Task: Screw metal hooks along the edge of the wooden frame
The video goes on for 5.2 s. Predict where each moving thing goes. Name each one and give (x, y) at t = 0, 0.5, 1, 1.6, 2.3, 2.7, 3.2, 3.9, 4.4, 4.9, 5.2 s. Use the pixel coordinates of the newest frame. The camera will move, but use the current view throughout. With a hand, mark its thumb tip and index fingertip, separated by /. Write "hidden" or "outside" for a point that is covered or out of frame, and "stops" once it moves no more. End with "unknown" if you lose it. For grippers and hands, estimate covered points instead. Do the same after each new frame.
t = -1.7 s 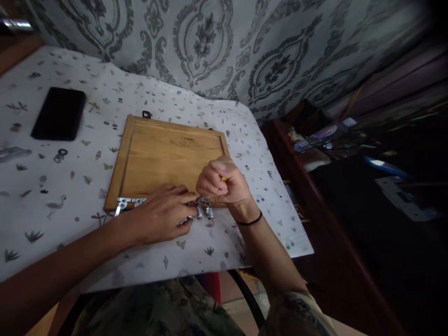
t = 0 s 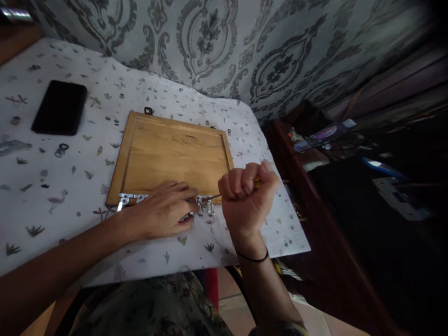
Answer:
yellow and black screwdriver: (232, 192) (224, 192) (222, 193) (215, 184) (218, 186) (218, 189) (218, 186) (222, 192) (262, 205) (254, 235) (249, 239)
left hand: (190, 216)/(192, 217) (191, 217)/(193, 217) (192, 217)/(193, 217) (192, 217)/(192, 217) (192, 218)/(192, 217) (191, 218)/(192, 217) (192, 219)/(192, 217) (192, 208)/(197, 207) (198, 213)/(196, 208) (204, 210)/(211, 199) (203, 211)/(208, 198)
right hand: (255, 156)/(251, 194) (246, 158)/(244, 195) (244, 162)/(242, 199) (238, 161)/(223, 170) (239, 149)/(236, 196) (240, 159)/(224, 195) (236, 150)/(235, 197) (255, 152)/(244, 197) (312, 167)/(281, 212) (253, 195)/(240, 205) (234, 204)/(222, 200)

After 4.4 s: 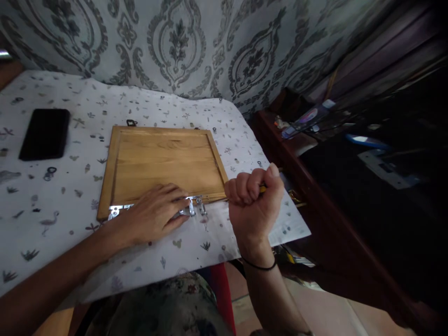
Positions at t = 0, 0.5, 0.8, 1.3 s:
yellow and black screwdriver: (237, 196) (239, 226) (238, 231) (229, 234)
left hand: (188, 214)/(187, 209) (192, 210)/(199, 198) (192, 211)/(197, 198) (190, 211)/(195, 201)
right hand: (269, 154)/(256, 200) (232, 188)/(225, 200) (218, 200)/(210, 198) (202, 207)/(203, 214)

